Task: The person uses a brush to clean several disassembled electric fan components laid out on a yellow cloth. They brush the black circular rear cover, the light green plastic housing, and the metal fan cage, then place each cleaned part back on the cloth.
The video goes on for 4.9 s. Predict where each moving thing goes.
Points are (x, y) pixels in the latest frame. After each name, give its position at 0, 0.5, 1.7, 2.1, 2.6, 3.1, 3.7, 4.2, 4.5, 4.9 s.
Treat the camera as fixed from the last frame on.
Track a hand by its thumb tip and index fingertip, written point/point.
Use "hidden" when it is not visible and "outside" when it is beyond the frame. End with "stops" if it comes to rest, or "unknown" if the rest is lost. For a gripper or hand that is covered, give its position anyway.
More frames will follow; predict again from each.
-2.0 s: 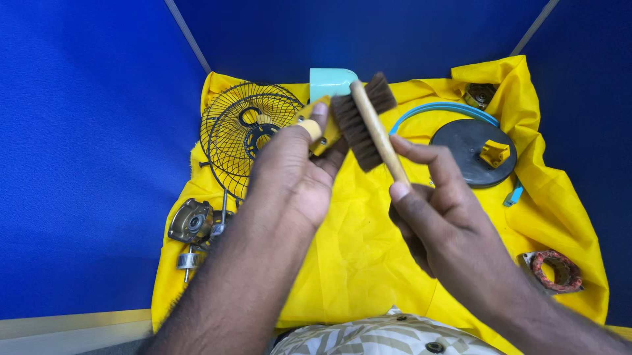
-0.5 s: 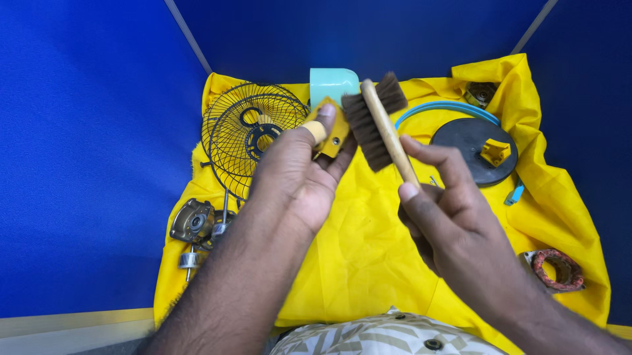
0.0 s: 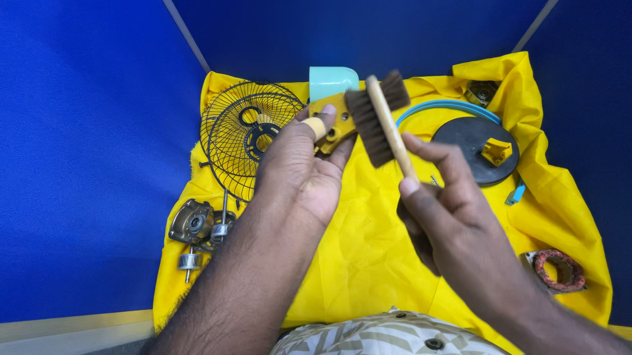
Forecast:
wooden brush with brown bristles: (389, 128) (389, 129) (379, 136) (386, 138) (382, 150) (386, 139) (378, 142) (389, 167) (425, 143) (379, 181)
small yellow plastic bracket: (334, 120) (339, 131) (334, 125) (338, 115) (335, 123) (340, 139) (340, 143) (324, 128) (340, 148) (348, 218)
left hand: (325, 110)/(321, 100) (331, 128)/(327, 119) (328, 91)/(359, 91) (340, 103)/(358, 102) (351, 131)/(352, 110) (347, 131)/(354, 141) (337, 107)/(348, 125) (326, 113)/(324, 114) (357, 157)/(334, 139) (349, 209)/(349, 216)
right hand: (404, 185)/(397, 148) (405, 189)/(398, 151) (409, 185)/(392, 148) (415, 185)/(399, 151) (414, 195)/(400, 168) (422, 184)/(405, 159) (403, 190)/(390, 156) (416, 209)/(403, 179) (429, 183)/(429, 188) (378, 198)/(373, 207)

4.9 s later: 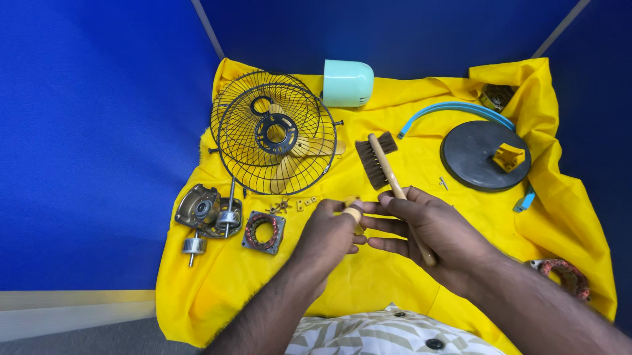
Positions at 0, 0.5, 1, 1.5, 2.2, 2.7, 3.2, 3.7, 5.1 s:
wooden brush with brown bristles: (389, 177) (336, 190) (407, 184) (501, 161) (544, 110) (474, 128) (423, 163) (404, 173) (439, 116)
small yellow plastic bracket: (354, 212) (307, 227) hidden hidden hidden hidden hidden hidden hidden
black round fan base with yellow mount: (485, 156) (485, 156) (485, 156) (485, 156) (474, 137) (383, 161) (340, 146) (336, 138) (368, 152)
left hand: (356, 204)/(355, 211) (304, 225)/(310, 226) (311, 219)/(311, 217) (329, 196)/(335, 195) (343, 188)/(349, 187) (347, 160)/(363, 163) (302, 151)/(321, 144) (293, 143)/(320, 136) (317, 144)/(342, 145)
right hand: (386, 195)/(380, 203) (335, 203)/(330, 208) (395, 208)/(394, 210) (480, 191)/(489, 194) (507, 141)/(523, 133) (422, 168)/(441, 167) (429, 196)/(439, 174) (424, 206)/(431, 179) (437, 157)/(448, 136)

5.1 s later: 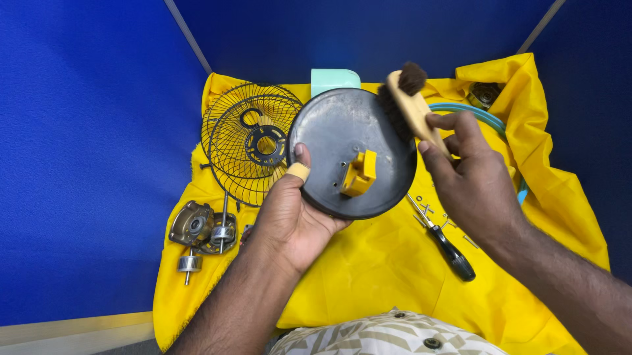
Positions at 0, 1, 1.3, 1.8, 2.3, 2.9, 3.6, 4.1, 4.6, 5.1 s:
wooden brush with brown bristles: (415, 112) (369, 109) (353, 126) (390, 107) (404, 107) (422, 132) (429, 111) (406, 118) (414, 127) (415, 121)
black round fan base with yellow mount: (352, 153) (362, 177) (357, 178) (358, 165) (360, 159) (370, 142) (377, 176) (365, 175) (362, 165) (364, 159)
left hand: (299, 146)/(326, 148) (291, 128)/(322, 145) (318, 132)/(343, 160) (341, 164)/(351, 157) (347, 177)/(350, 164) (341, 167)/(341, 154) (337, 154)/(346, 137) (341, 160)/(343, 142) (339, 164)/(340, 144) (344, 164)/(344, 147)
right hand: (416, 152)/(425, 132) (388, 145)/(392, 118) (391, 157)/(387, 130) (404, 141)/(404, 120) (409, 131)/(415, 110) (424, 147)/(419, 153) (425, 140)/(439, 113) (418, 151)/(421, 129) (418, 150)/(425, 133) (417, 142)/(426, 124)

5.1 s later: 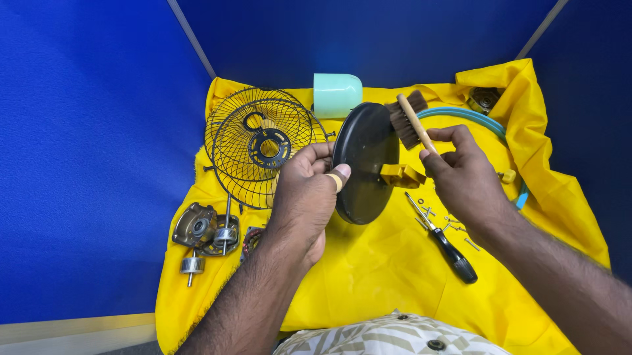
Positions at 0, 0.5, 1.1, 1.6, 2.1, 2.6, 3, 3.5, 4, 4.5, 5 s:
wooden brush with brown bristles: (416, 125) (397, 120) (458, 119) (440, 88) (415, 111) (406, 110) (410, 111) (400, 111) (408, 107) (453, 123) (417, 81)
black round fan base with yellow mount: (366, 163) (365, 173) (391, 164) (372, 171) (368, 169) (362, 167) (362, 167) (359, 167) (353, 158) (388, 156) (361, 158)
left hand: (347, 168)/(347, 151) (349, 178)/(346, 160) (348, 180)/(355, 156) (354, 167)/(365, 161) (359, 174)/(369, 165) (360, 174)/(367, 165) (359, 176)/(365, 170) (357, 175)/(363, 166) (350, 172)/(357, 163) (365, 185)/(368, 152) (351, 145)/(364, 140)
right hand: (418, 146)/(427, 127) (411, 149)/(420, 134) (437, 143)/(435, 145) (452, 120)/(453, 114) (423, 136)/(428, 100) (410, 133)/(413, 99) (421, 134)/(421, 104) (407, 135)/(403, 106) (427, 130)/(421, 124) (438, 139)/(429, 142) (434, 136)/(444, 79)

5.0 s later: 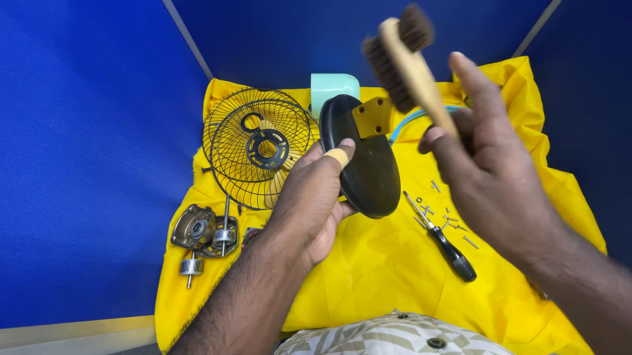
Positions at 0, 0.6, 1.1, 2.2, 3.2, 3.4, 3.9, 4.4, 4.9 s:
wooden brush with brown bristles: (417, 77) (382, 140) (366, 156) (409, 135) (367, 185) (419, 125) (367, 183) (362, 151) (470, 139)
black round fan base with yellow mount: (360, 156) (352, 142) (346, 130) (342, 143) (347, 124) (348, 141) (324, 141) (328, 139) (378, 135)
left hand: (350, 142)/(363, 137) (353, 138)/(364, 130) (317, 127)/(332, 114) (295, 139)/(310, 129) (289, 135)/(309, 124) (293, 140)/(312, 134) (297, 132)/(313, 128) (329, 126)/(337, 130) (324, 140)/(338, 129)
right hand: (434, 134)/(445, 76) (404, 200)/(397, 156) (402, 211)/(389, 175) (422, 173)/(418, 144) (407, 227)/(392, 187) (434, 172)/(429, 134) (389, 222)/(380, 186) (378, 192)/(374, 158) (469, 145)/(453, 157)

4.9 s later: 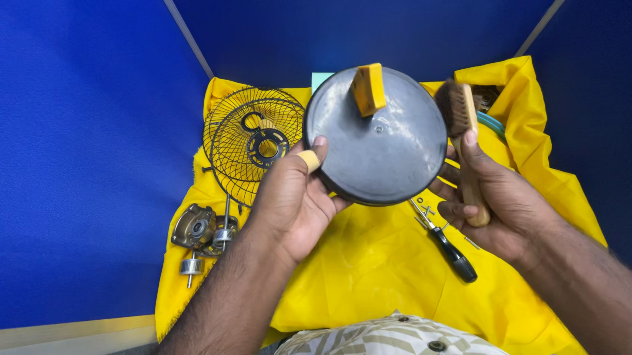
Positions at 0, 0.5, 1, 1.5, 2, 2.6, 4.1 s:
wooden brush with brown bristles: (466, 138) (419, 97) (419, 123) (404, 135) (401, 129) (373, 162) (386, 158)
black round fan base with yellow mount: (375, 135) (373, 131) (336, 106) (333, 101) (326, 101) (323, 80) (319, 87)
left hand: (321, 140)/(335, 129) (331, 137)/(359, 152) (297, 119)/(314, 115) (304, 121)/(315, 105) (294, 120)/(306, 104) (298, 113)/(308, 95) (300, 113)/(310, 101)
right hand: (465, 144)/(450, 156) (400, 167)/(409, 150) (425, 164)/(436, 134) (413, 172)/(406, 133) (419, 176)/(416, 129) (401, 204)/(393, 154) (404, 198)/(398, 156)

